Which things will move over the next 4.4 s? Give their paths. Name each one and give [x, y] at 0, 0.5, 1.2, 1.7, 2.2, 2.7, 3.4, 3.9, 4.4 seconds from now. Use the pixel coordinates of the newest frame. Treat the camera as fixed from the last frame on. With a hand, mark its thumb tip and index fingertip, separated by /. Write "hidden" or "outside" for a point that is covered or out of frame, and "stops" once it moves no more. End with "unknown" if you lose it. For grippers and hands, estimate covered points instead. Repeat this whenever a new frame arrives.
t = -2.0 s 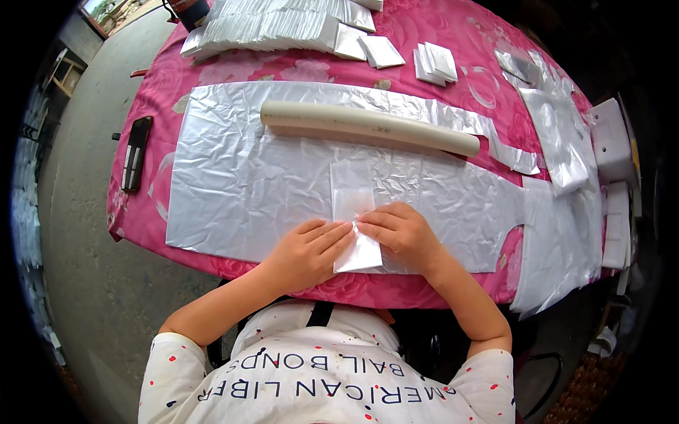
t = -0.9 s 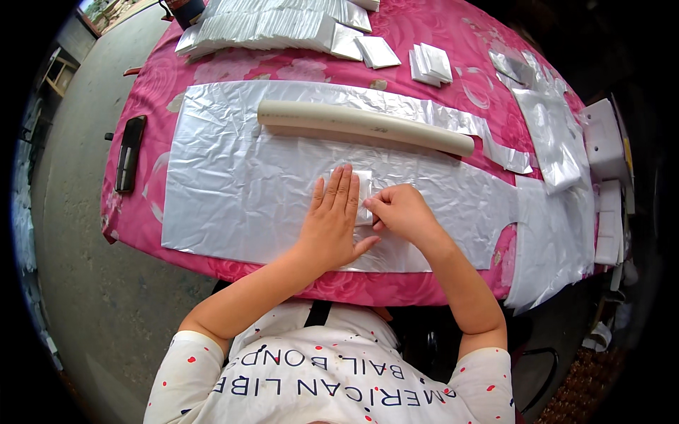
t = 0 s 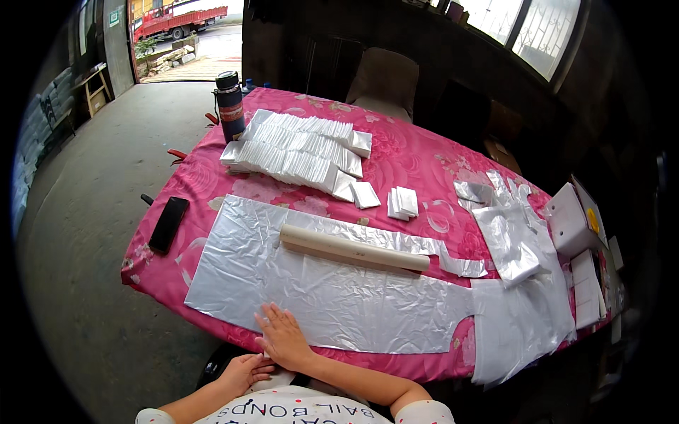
folded white plastic bag: [269, 358] [318, 300] [406, 205] hidden hidden hidden hidden hidden hidden
small stack of folded bags: [402, 204] [402, 204] [401, 210] [405, 215] [367, 288] [385, 253] [368, 142] [371, 151] [364, 149]
left hand: [261, 359]/[268, 360] [290, 324]/[294, 305] [401, 201]/[395, 209] [398, 227]/[390, 211] [372, 311]/[359, 268] [349, 290]/[345, 256] [320, 296]/[317, 267] stops
right hand: [260, 337]/[258, 314] [330, 297]/[332, 294] [405, 210]/[409, 209] [400, 229]/[408, 208] [360, 307]/[385, 270] [382, 261]/[381, 251] [370, 139]/[371, 142] [366, 142]/[376, 150] [358, 136]/[354, 146]

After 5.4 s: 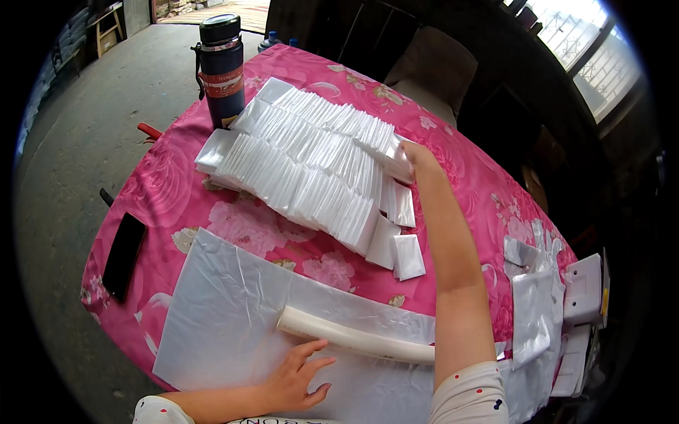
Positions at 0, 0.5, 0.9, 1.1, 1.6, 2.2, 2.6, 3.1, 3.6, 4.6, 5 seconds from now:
cream plastic pipe: [365, 342] [365, 342] [365, 342] [365, 342] [365, 342] [365, 342] [365, 342] [365, 342] [365, 342] [365, 342] [386, 332]
left hand: [328, 385]/[334, 361] [330, 386]/[335, 360] [329, 385]/[336, 360] [329, 385]/[336, 360] [329, 383]/[334, 359] [329, 384]/[335, 361] [328, 384]/[335, 360] [329, 385]/[336, 361] [326, 381]/[333, 363] [315, 411]/[332, 408] [316, 422]/[333, 416]
right hand: [396, 140]/[388, 149] [393, 136]/[388, 147] [399, 138]/[395, 146] [403, 143]/[400, 147] [394, 180]/[405, 153] [387, 166]/[423, 135] [383, 170]/[405, 136] [383, 170]/[406, 134] [407, 178]/[433, 149] unknown

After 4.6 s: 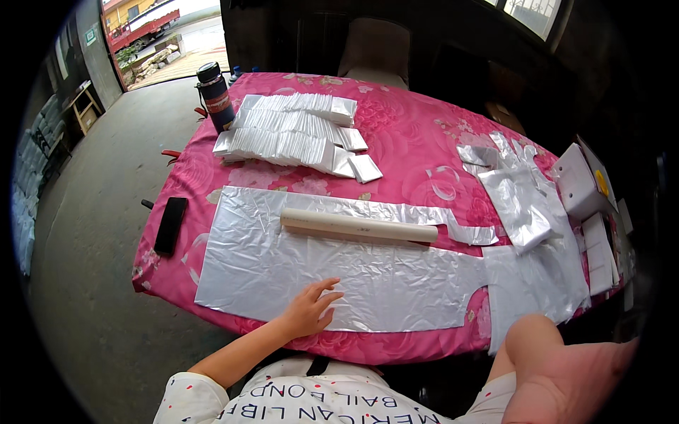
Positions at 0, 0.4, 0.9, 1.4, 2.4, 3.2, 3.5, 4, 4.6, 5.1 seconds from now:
cream plastic pipe: [360, 227] [369, 224] [360, 243] [371, 276] [381, 282] stops
translucent white plastic bag: hidden hidden hidden hidden [536, 298] [450, 290] [418, 298] [419, 293] [423, 287] [354, 280]
left hand: [332, 310]/[343, 297] [336, 321]/[346, 305] [340, 323]/[350, 305] [350, 319]/[358, 298] [390, 326]/[395, 295] [401, 303]/[404, 293] [374, 304]/[376, 300] [376, 325]/[380, 300] [370, 299]/[373, 301] [236, 265]/[236, 266]
right hand: outside [391, 244]/[394, 218] [389, 285]/[403, 272] [373, 317]/[391, 287] [515, 286]/[517, 278] [399, 305]/[403, 300] [365, 337]/[366, 324] [426, 297]/[428, 287] [487, 270]/[488, 268] [402, 341]/[414, 333]

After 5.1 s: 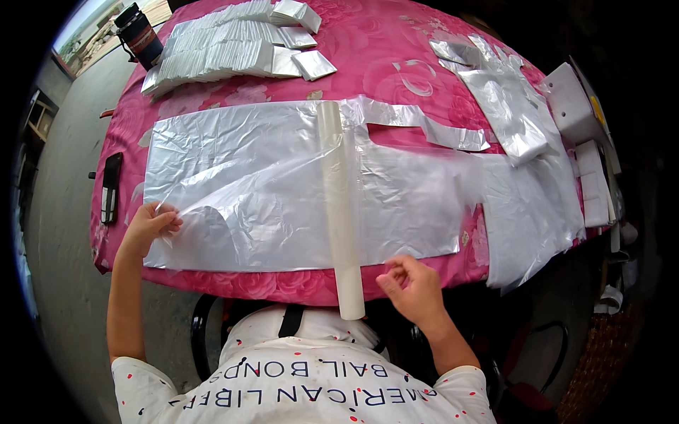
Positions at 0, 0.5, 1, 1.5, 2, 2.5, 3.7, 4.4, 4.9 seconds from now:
cream plastic pipe: [341, 207] [350, 206] [355, 206] [355, 206] [356, 208] [366, 205] [201, 208] [177, 190] [238, 170]
translucent white plastic bag: [313, 201] [304, 201] [309, 185] [303, 183] [296, 178] [283, 180] [199, 192] [171, 165] [232, 135]
left hand: [173, 213]/[175, 214] [293, 205]/[301, 173] [341, 223]/[339, 185] [341, 222]/[340, 187] [344, 222]/[341, 188] [351, 220]/[350, 186] [165, 280]/[160, 251] [188, 300]/[206, 266] [227, 305]/[271, 279]
right hand: [380, 275]/[393, 262] [349, 298]/[366, 290] [356, 198]/[366, 212] [446, 104]/[439, 96] [500, 59]/[494, 41] [169, 210]/[163, 184] [209, 225]/[196, 195] [160, 184]/[166, 165] [219, 161]/[219, 140]

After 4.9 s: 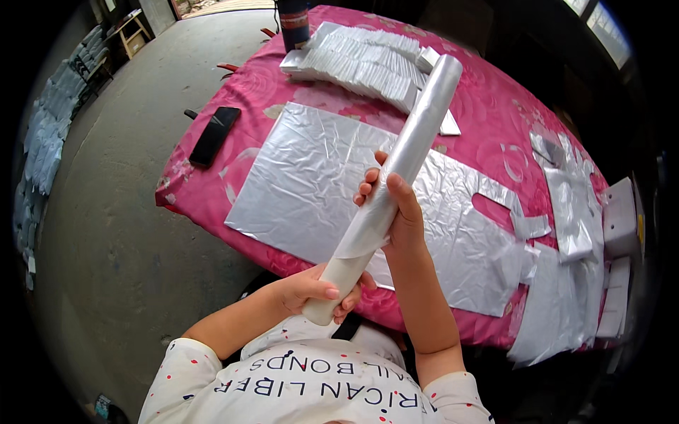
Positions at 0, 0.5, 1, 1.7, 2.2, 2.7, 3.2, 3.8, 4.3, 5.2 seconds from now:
cream plastic pipe: [392, 187] [404, 201] [377, 235] [353, 264] [321, 306] [394, 261] [410, 239] [449, 251] [442, 191] [439, 214]
translucent white plastic bag: [403, 159] [422, 181] [397, 216] [376, 244] [451, 233] [407, 230] [406, 229] [401, 242] [399, 242] [408, 238]
left hand: [337, 292]/[371, 284] [355, 243]/[374, 265] [345, 292]/[354, 291] [309, 312]/[323, 314] [256, 335]/[271, 332] [356, 263]/[375, 239] [369, 328]/[395, 290] [372, 316]/[397, 303] [368, 318]/[392, 306] [384, 278]/[394, 239]
right hand: [393, 174]/[377, 154] [391, 205]/[387, 185] [427, 188]/[419, 179] [425, 195]/[423, 199] [507, 190]/[504, 191] [451, 174]/[449, 176] [441, 193]/[447, 175] [444, 264]/[445, 236] [429, 201]/[425, 176] [410, 264]/[408, 257]

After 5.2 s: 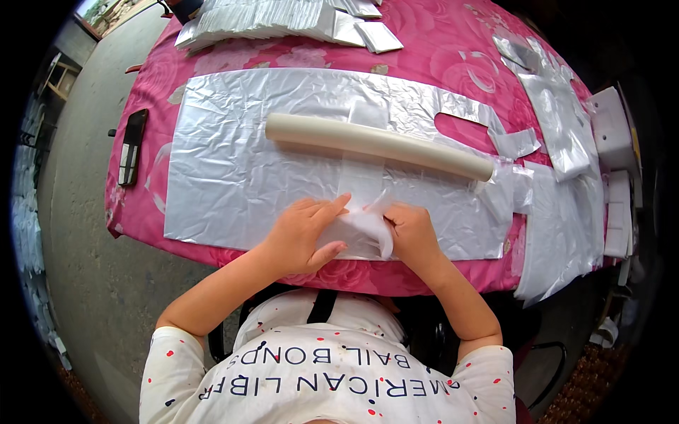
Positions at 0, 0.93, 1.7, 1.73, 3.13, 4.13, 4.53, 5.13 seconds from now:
cream plastic pipe: [382, 143] [382, 143] [382, 143] [382, 143] [382, 143] [382, 143] [382, 143] [381, 165]
translucent white plastic bag: [363, 191] [365, 169] [360, 231] [361, 230] [365, 208] [309, 256] [427, 56] [432, 52]
left hand: [343, 249]/[345, 197] [349, 222]/[357, 187] [334, 262]/[353, 245] [335, 261]/[354, 243] [385, 250]/[363, 174] [282, 285]/[280, 256] [289, 274]/[293, 252] [328, 274]/[333, 238]
right hand: [374, 221]/[370, 212] [386, 207]/[370, 189] [377, 258]/[367, 245] [377, 256]/[368, 243] [397, 231]/[406, 223] [329, 249]/[328, 241] [437, 57]/[441, 61] [430, 198]/[434, 175]

